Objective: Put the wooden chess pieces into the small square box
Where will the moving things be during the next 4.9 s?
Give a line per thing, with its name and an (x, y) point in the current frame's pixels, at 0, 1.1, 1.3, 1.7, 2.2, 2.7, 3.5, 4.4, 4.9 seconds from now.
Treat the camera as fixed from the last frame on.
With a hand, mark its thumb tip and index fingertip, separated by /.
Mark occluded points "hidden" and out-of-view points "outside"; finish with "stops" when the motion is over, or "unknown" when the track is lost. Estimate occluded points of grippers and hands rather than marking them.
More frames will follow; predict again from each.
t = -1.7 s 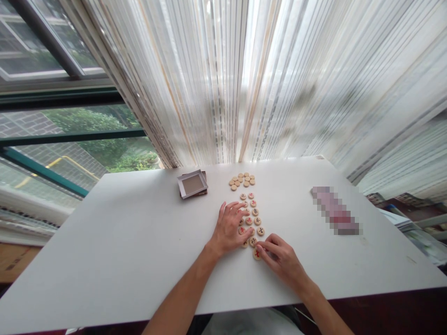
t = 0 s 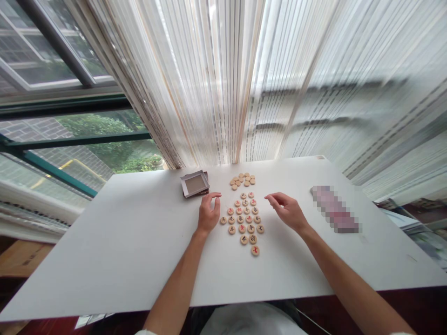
round wooden chess piece with black character: (234, 187) (234, 187) (235, 186) (237, 192) (247, 204) (248, 206) stops
left hand: (217, 198)/(221, 197) (236, 190)/(234, 186) (237, 189)/(234, 187) (238, 197)/(238, 192) (248, 210)/(248, 207) (246, 215)/(247, 209) (247, 215)/(246, 204) stops
right hand: (269, 197)/(266, 200) (265, 188)/(261, 191) (265, 188)/(261, 191) (264, 190)/(260, 190) (253, 211)/(248, 205) (251, 215)/(246, 208) (254, 214)/(247, 203) (253, 213)/(249, 205) (253, 213)/(250, 206)

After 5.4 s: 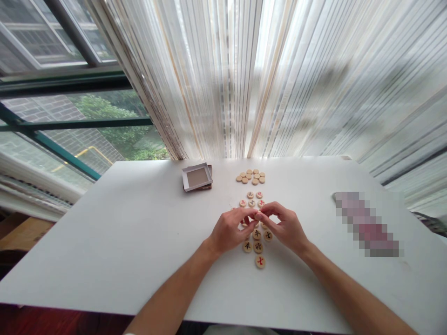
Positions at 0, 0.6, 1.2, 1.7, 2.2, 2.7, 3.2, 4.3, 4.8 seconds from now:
left hand: (256, 223)/(260, 213) (255, 220)/(256, 208) (254, 216)/(252, 212) (252, 217)/(254, 207) (256, 224)/(259, 214) (256, 222)/(257, 212) (253, 219)/(255, 208) (255, 217)/(251, 211) (250, 213)/(251, 212)
right hand: (259, 215)/(261, 214) (259, 217)/(257, 208) (256, 224)/(252, 215) (257, 220)/(253, 207) (257, 217)/(257, 213) (260, 214)/(256, 211) (258, 217)/(255, 207) (256, 222)/(252, 213) (255, 222)/(252, 212)

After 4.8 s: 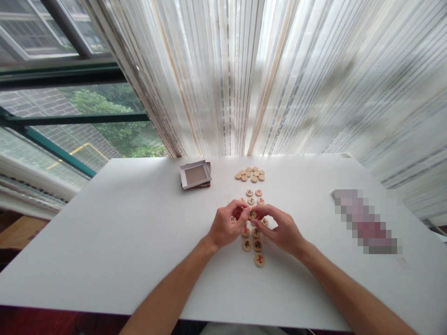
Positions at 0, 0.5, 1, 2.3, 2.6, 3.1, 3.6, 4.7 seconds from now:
left hand: (250, 212)/(250, 211) (254, 218)/(254, 206) (256, 222)/(256, 209) (256, 222)/(255, 210) (256, 221)/(255, 208) stops

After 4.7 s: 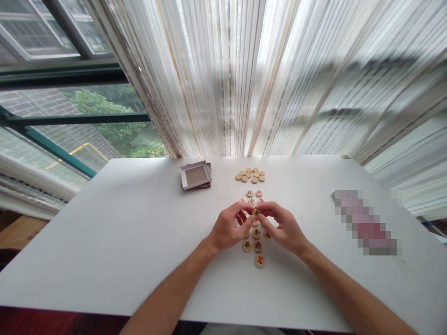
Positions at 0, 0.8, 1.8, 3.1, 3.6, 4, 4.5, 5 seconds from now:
round wooden chess piece with black character: (256, 212) (268, 198) (276, 246) (269, 247) stops
round wooden chess piece with red character: (238, 177) (238, 177) (238, 177) (238, 177) (238, 177) (238, 176) (245, 187) (255, 209)
left hand: (255, 218)/(256, 210) (226, 190)/(227, 191) (227, 190)/(227, 189) (227, 190)/(227, 189) (234, 184)/(234, 183) (239, 181)/(240, 174) (247, 193)/(247, 185) (257, 216)/(255, 208)
right hand: (258, 216)/(255, 209) (266, 203)/(265, 194) (275, 244)/(272, 243) (272, 189)/(276, 197) (272, 187)/(273, 194) (273, 187)/(275, 194) (270, 193)/(269, 191) (262, 217)/(256, 210)

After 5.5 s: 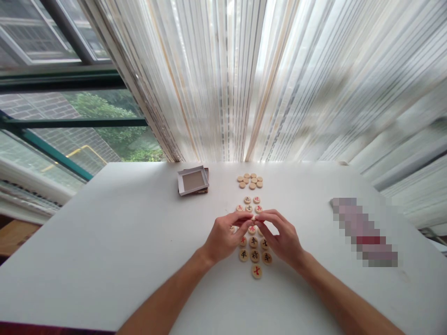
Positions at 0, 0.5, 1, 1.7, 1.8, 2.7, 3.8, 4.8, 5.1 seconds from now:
right hand: (259, 223)/(255, 219) (260, 222)/(258, 221) (256, 226)/(253, 218) (254, 230)/(253, 220) (254, 230)/(253, 220) (258, 228)/(260, 221) (269, 254)/(285, 251) (261, 228)/(256, 217) (261, 228)/(256, 217)

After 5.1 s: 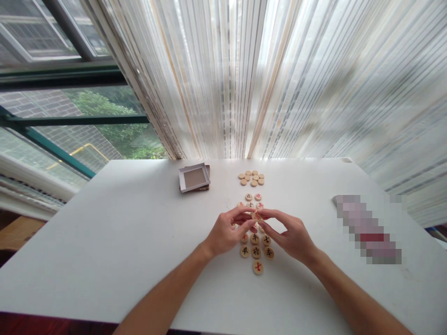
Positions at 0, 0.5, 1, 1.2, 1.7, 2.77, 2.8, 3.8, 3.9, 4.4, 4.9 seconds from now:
left hand: (256, 224)/(258, 211) (257, 225)/(258, 215) (258, 231)/(261, 219) (259, 232)/(260, 220) (258, 227)/(257, 213) (255, 219)/(252, 219) (255, 219)/(253, 219) (259, 226)/(259, 215) stops
right hand: (263, 224)/(258, 213) (262, 224)/(258, 215) (259, 224)/(261, 220) (261, 223)/(261, 222) (260, 224)/(257, 214) (258, 228)/(254, 218) (259, 228)/(254, 218) (263, 223)/(257, 214) (263, 223)/(258, 214) (260, 223)/(259, 217) (262, 220)/(261, 219)

